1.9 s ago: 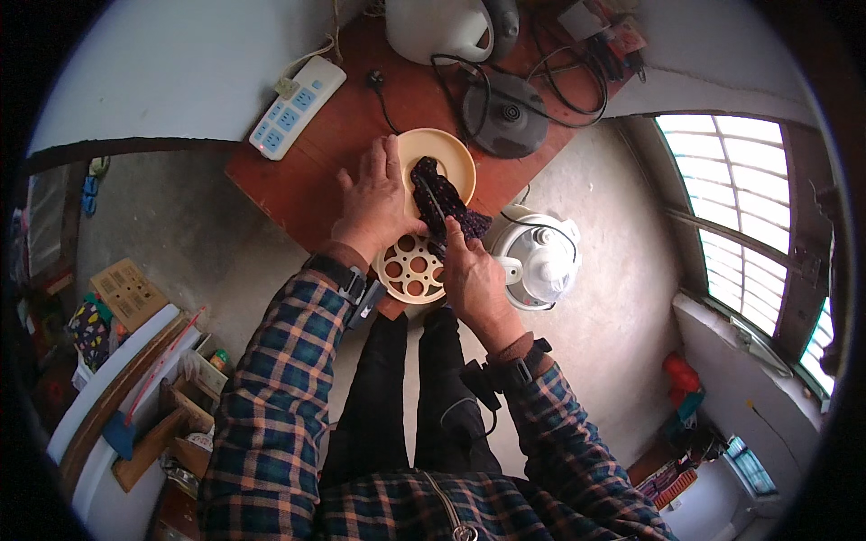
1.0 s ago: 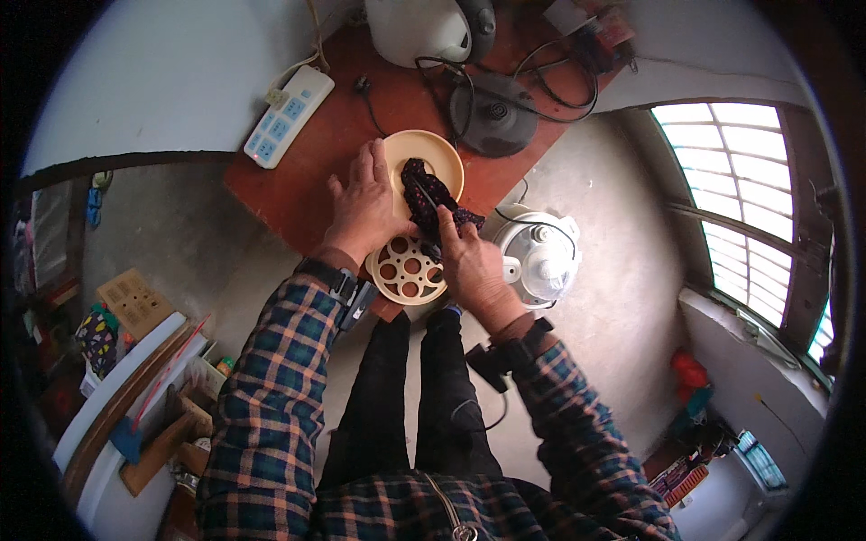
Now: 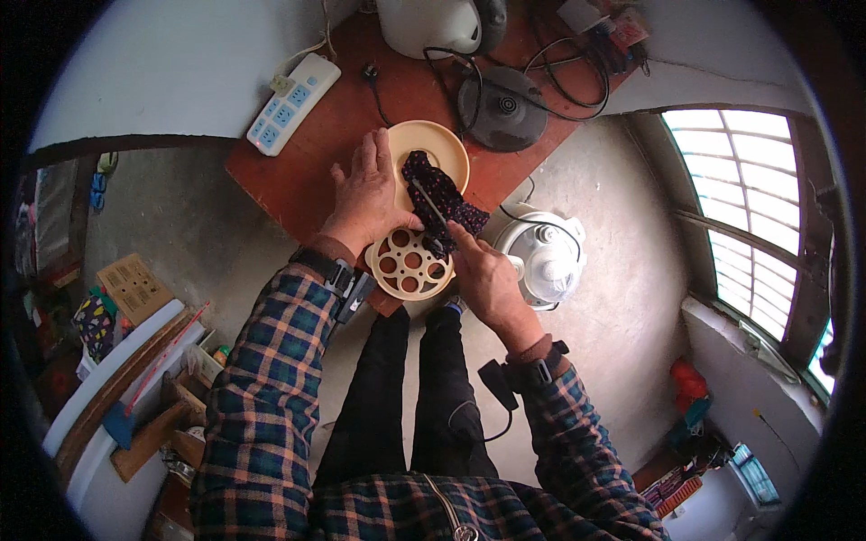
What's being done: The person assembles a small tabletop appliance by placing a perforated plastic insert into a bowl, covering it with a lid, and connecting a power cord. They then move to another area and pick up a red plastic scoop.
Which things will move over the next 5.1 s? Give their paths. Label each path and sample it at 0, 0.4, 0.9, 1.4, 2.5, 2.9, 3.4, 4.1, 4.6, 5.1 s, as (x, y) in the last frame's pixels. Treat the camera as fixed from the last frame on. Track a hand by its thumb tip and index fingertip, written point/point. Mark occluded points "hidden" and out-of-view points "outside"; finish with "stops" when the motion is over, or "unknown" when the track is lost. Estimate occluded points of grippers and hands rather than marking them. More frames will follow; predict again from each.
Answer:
dark polka-dot cloth: (438, 200) (443, 197) (444, 197) (443, 190) (511, 245) (506, 273) (510, 275) (514, 268) (499, 268) (493, 266)
screwdriver: (441, 219) (456, 203) (451, 210) (467, 184) (564, 250) (559, 265) (578, 271) (557, 268) (537, 259) (529, 259)
right hand: (460, 261)/(454, 227) (456, 252)/(465, 214) (461, 253)/(462, 220) (451, 218)/(473, 199) (528, 266)/(535, 269) (524, 285)/(531, 296) (545, 289)/(546, 297) (524, 290)/(523, 293) (510, 281)/(511, 279) (504, 283)/(504, 282)

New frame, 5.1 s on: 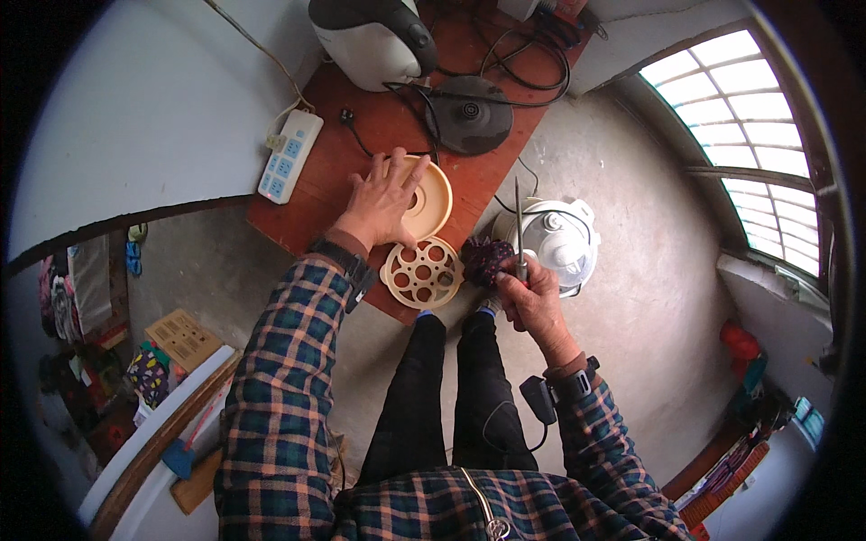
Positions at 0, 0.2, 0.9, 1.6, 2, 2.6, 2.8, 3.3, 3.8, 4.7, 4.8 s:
dark polka-dot cloth: (487, 260) (488, 255) (490, 250) (426, 218) (434, 226) (437, 224) (435, 222) (432, 226) (442, 225) stops
screwdriver: (520, 246) (523, 238) (522, 236) (449, 189) (447, 230) (439, 232) (435, 229) (437, 222) (427, 231) (421, 237) (418, 238)
left hand: (405, 246)/(425, 158) (424, 242)/(412, 155) (430, 234)/(394, 157) (423, 235)/(419, 206) (407, 214)/(396, 219) (389, 216)/(368, 189) (407, 245)/(375, 173) (408, 253)/(378, 166) unknown
right hand: (500, 273)/(501, 273) (502, 262)/(503, 263) (500, 257)/(504, 259) (433, 218)/(442, 220) (463, 263)/(461, 237) (466, 269)/(452, 230) (459, 269)/(448, 228) (468, 248)/(449, 218) (446, 279)/(439, 235) (426, 281)/(429, 242) (421, 281)/(425, 242)

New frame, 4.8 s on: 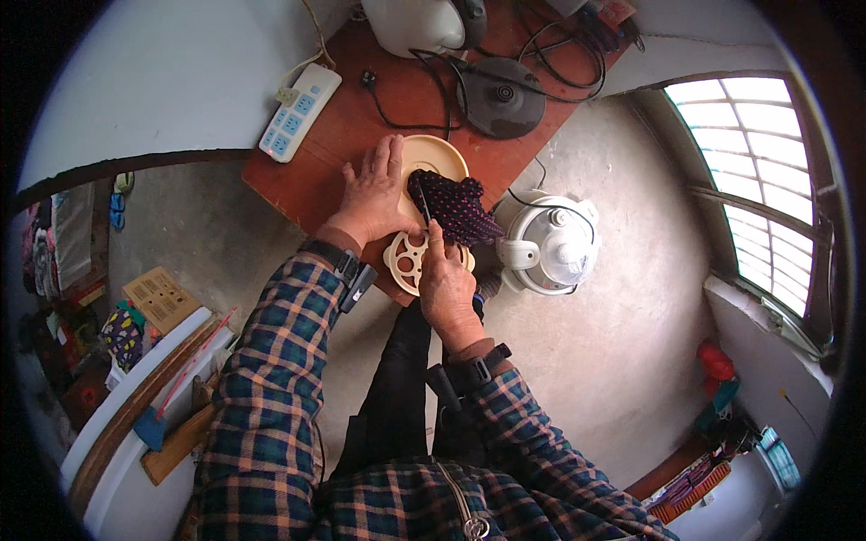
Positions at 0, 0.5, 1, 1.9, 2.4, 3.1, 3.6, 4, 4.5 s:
screwdriver: (428, 216) (457, 201) (422, 216) (425, 216) (428, 217) (445, 216) (441, 211) (449, 197) (446, 206)
right hand: (425, 261)/(435, 221) (487, 228)/(468, 197) (421, 265)/(429, 225) (415, 271)/(427, 222) (421, 263)/(431, 225) (453, 264)/(456, 222) (449, 256)/(450, 216) (477, 228)/(462, 193) (462, 244)/(456, 207)

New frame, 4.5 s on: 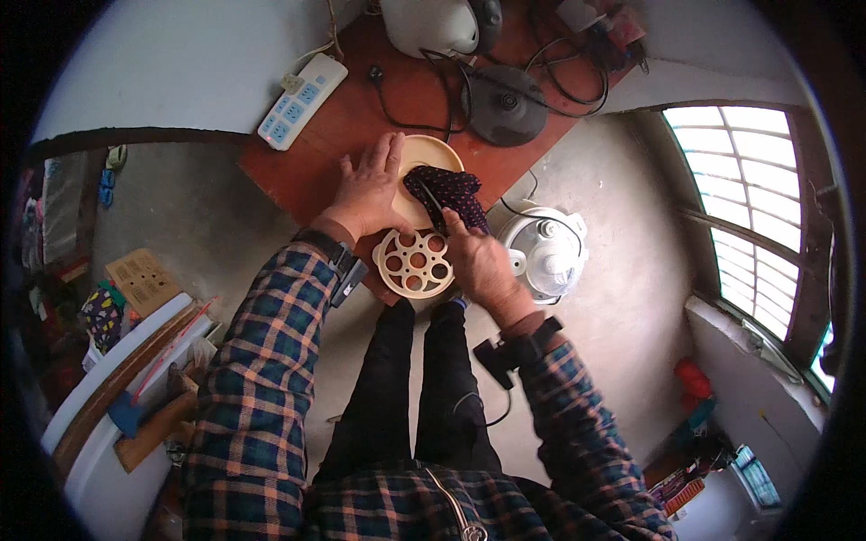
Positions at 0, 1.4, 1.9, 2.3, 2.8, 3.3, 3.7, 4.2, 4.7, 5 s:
dark polka-dot cloth: (448, 196) (446, 195) (450, 193) (454, 182) (510, 213) (540, 213) (552, 218) (539, 265) (523, 350) (502, 374)
screwdriver: (440, 208) (439, 211) (440, 206) (462, 212) (536, 273) (564, 281) (569, 293) (569, 330) (535, 382) (550, 392)
right hand: (453, 247)/(450, 210) (458, 254)/(452, 210) (456, 254)/(453, 208) (464, 236)/(467, 213) (519, 292)/(526, 277) (544, 299)/(552, 292) (555, 314)/(560, 303) (556, 353)/(568, 344) (535, 402)/(547, 400) (537, 413)/(545, 407)

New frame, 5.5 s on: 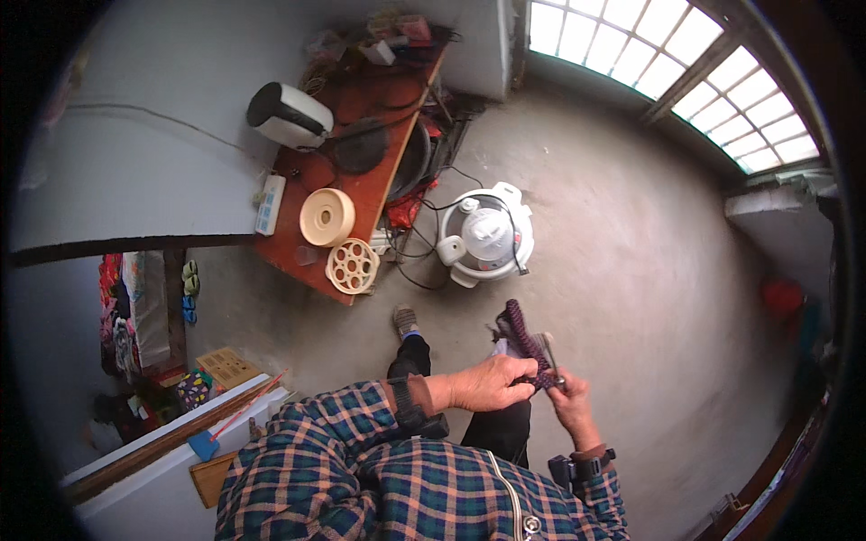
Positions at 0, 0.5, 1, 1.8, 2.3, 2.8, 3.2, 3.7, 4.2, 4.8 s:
dark polka-dot cloth: (522, 349) (620, 351) (630, 331) (664, 338) (706, 298) (727, 207) (706, 161) (755, 187) (780, 154) (776, 133)
screwdriver: (555, 367) (685, 349) (711, 339) (722, 311) (753, 281) (750, 199) (752, 179) (805, 191) hidden hidden
left hand: (530, 392)/(527, 383) (597, 370)/(598, 347) (644, 400)/(664, 385) (702, 401)/(724, 399) (732, 345)/(741, 335) (743, 213)/(746, 188) (756, 153)/(754, 149) (801, 137)/(800, 131) unknown
right hand: (548, 386)/(547, 375) (677, 364)/(681, 349) (692, 348)/(693, 325) (706, 311)/(704, 307) (743, 282)/(743, 273) (747, 205)/(745, 199) (748, 181)/(744, 178) (795, 182)/(793, 174) unknown

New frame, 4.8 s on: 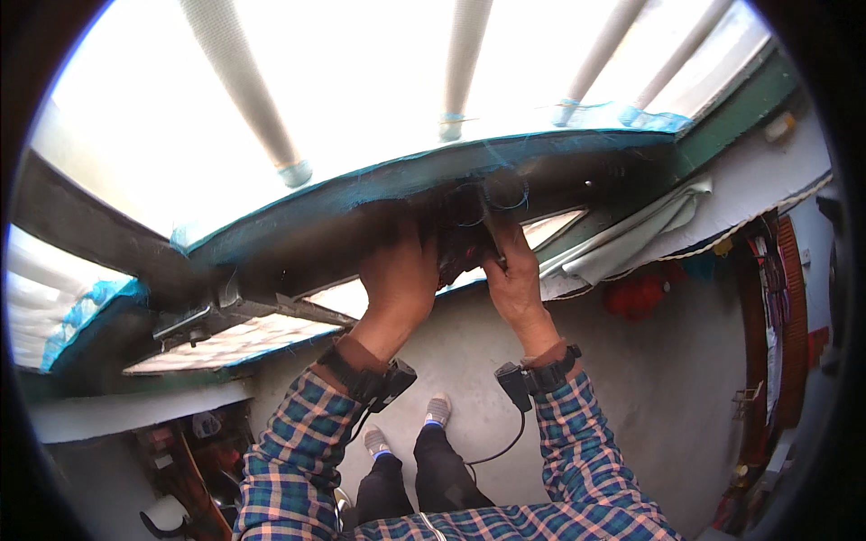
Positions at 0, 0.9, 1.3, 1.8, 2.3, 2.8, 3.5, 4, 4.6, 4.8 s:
screwdriver: (494, 243) (369, 362) (350, 380) (278, 374) hidden hidden hidden hidden hidden hidden
left hand: (428, 237)/(415, 230) (365, 382)/(359, 388) (336, 436)/(337, 441) (353, 460)/(354, 465) (343, 445)/(345, 450) (343, 485)/(344, 489) (326, 510)/(330, 514) (326, 523)/(329, 527) (331, 540)/outside (328, 540)/outside
right hand: (489, 256)/(484, 212) (382, 366)/(375, 359) (357, 381)/(358, 374) (286, 376)/(286, 368) (309, 357)/(310, 350) (324, 390)/(325, 383) (315, 453)/(314, 449) (293, 506)/(294, 500) (290, 512)/(295, 512) (290, 510)/(295, 510)

